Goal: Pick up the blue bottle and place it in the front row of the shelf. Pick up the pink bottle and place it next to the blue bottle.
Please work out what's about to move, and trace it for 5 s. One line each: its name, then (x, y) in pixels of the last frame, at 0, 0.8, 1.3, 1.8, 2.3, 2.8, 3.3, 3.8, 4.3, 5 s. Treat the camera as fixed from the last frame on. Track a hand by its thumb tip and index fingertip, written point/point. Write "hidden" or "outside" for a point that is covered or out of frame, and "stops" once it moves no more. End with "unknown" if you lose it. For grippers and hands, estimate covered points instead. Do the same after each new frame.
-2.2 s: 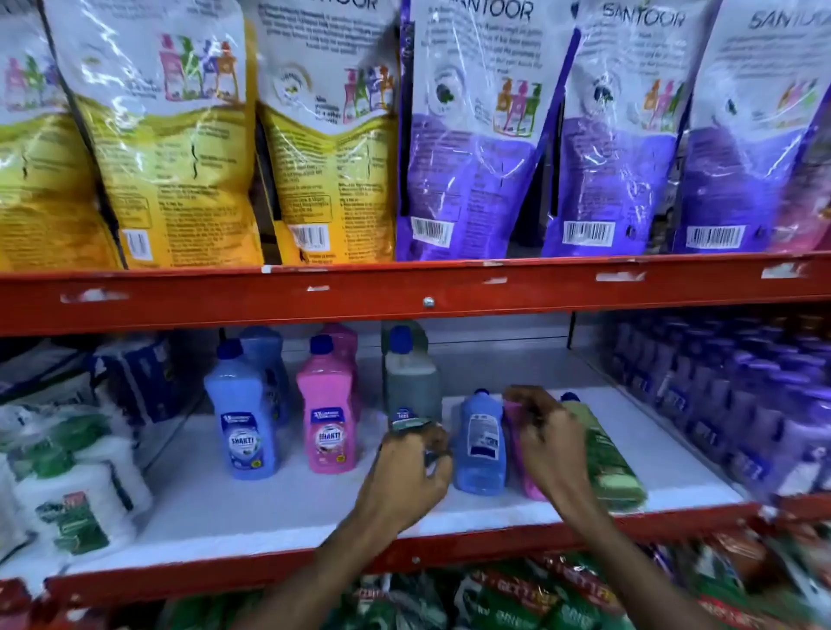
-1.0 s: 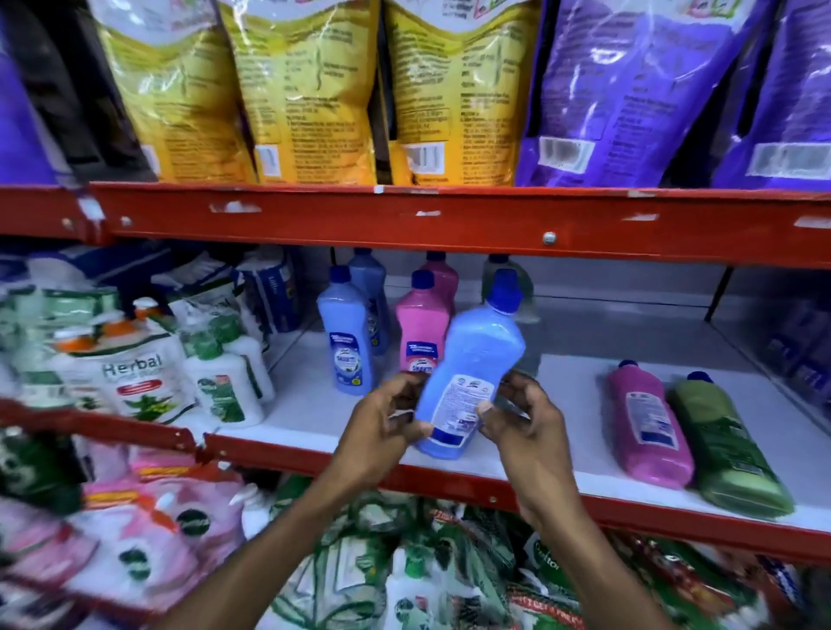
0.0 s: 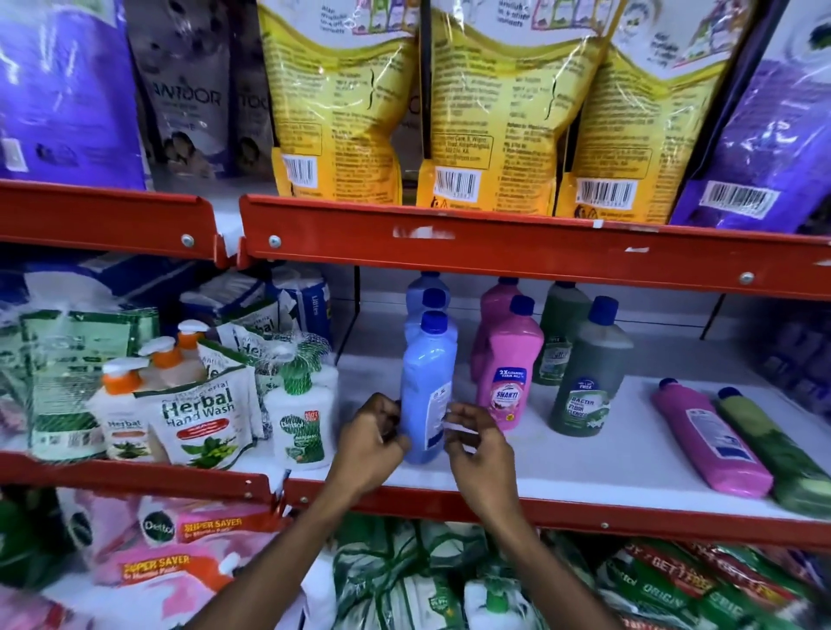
pink Shakti cleaner bottle: (710, 438) (710, 438) (710, 438) (710, 438) (710, 438) (722, 437) (671, 416) (532, 396) (532, 401) (520, 400)
left hand: (408, 438)/(400, 427) (416, 446)/(404, 410) (423, 458)/(409, 420) (425, 450)/(421, 451) (676, 446)/(678, 433) (736, 435)/(741, 441) (654, 447)/(656, 415) (514, 430)/(514, 392) (501, 439)/(512, 408) (519, 447)/(495, 411)
right hand: (452, 438)/(448, 409) (446, 444)/(439, 416) (447, 450)/(442, 426) (541, 455)/(526, 434) (773, 442)/(745, 448) (738, 438)/(729, 437) (700, 451)/(698, 426) (557, 425)/(557, 399) (549, 455)/(544, 409) (547, 452)/(533, 413)

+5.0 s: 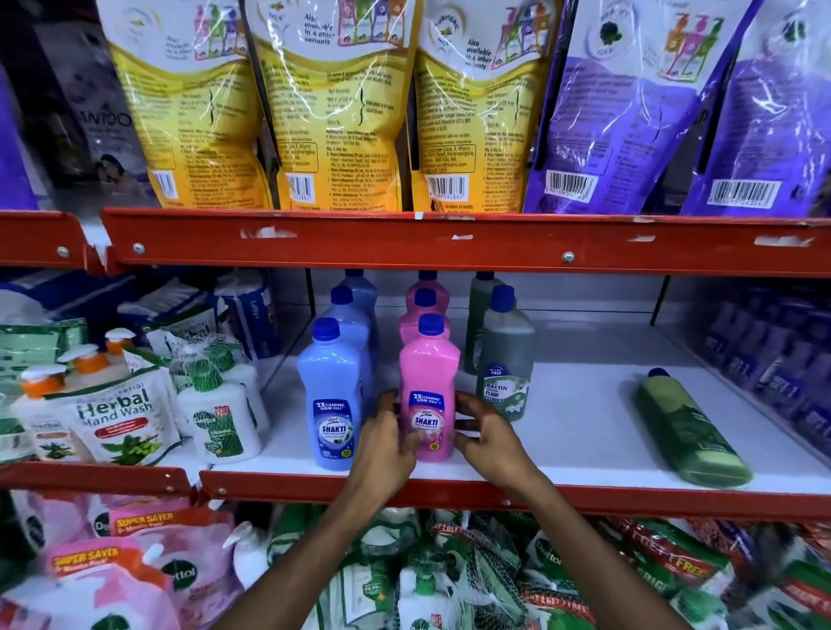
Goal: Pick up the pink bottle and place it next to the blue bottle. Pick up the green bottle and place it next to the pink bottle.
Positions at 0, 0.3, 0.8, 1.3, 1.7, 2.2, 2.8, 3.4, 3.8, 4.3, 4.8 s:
green floor cleaner bottle: (691, 429) (691, 429) (691, 429) (691, 429) (691, 429) (671, 413) (529, 387) (516, 392) (512, 388) (511, 390) (520, 399)
left hand: (424, 432)/(403, 400) (429, 437)/(408, 408) (426, 446)/(410, 413) (462, 451)/(461, 437) (644, 426)/(634, 411) (664, 436)/(658, 428) (515, 429)/(506, 389) (499, 430)/(500, 418) (517, 429)/(502, 398) (518, 438)/(497, 413) (528, 453)/(509, 430)
right hand: (454, 437)/(442, 400) (450, 444)/(438, 417) (441, 448)/(438, 423) (543, 435)/(530, 417) (746, 430)/(734, 410) (704, 436)/(699, 420) (552, 425)/(558, 392) (549, 423)/(543, 395) (531, 439)/(525, 398) (541, 446)/(528, 414) (549, 454)/(536, 426)

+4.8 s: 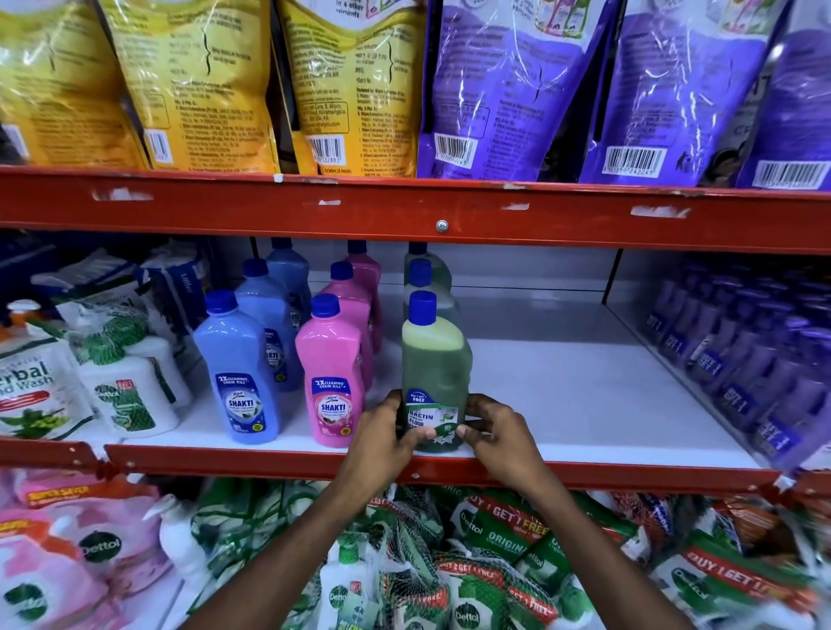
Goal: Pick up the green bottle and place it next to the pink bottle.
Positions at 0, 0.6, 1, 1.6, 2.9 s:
blue Shakti cleaner bottle: (236, 369) (236, 369) (236, 369) (236, 369) (255, 369)
left hand: (436, 427)/(422, 405) (426, 430)/(414, 402) (308, 429)/(297, 408) (321, 425)/(316, 412) (236, 427)/(239, 402)
right hand: (459, 428)/(451, 401) (469, 428)/(470, 396) (369, 442)/(369, 407) (355, 429)/(356, 406) (269, 424)/(271, 407)

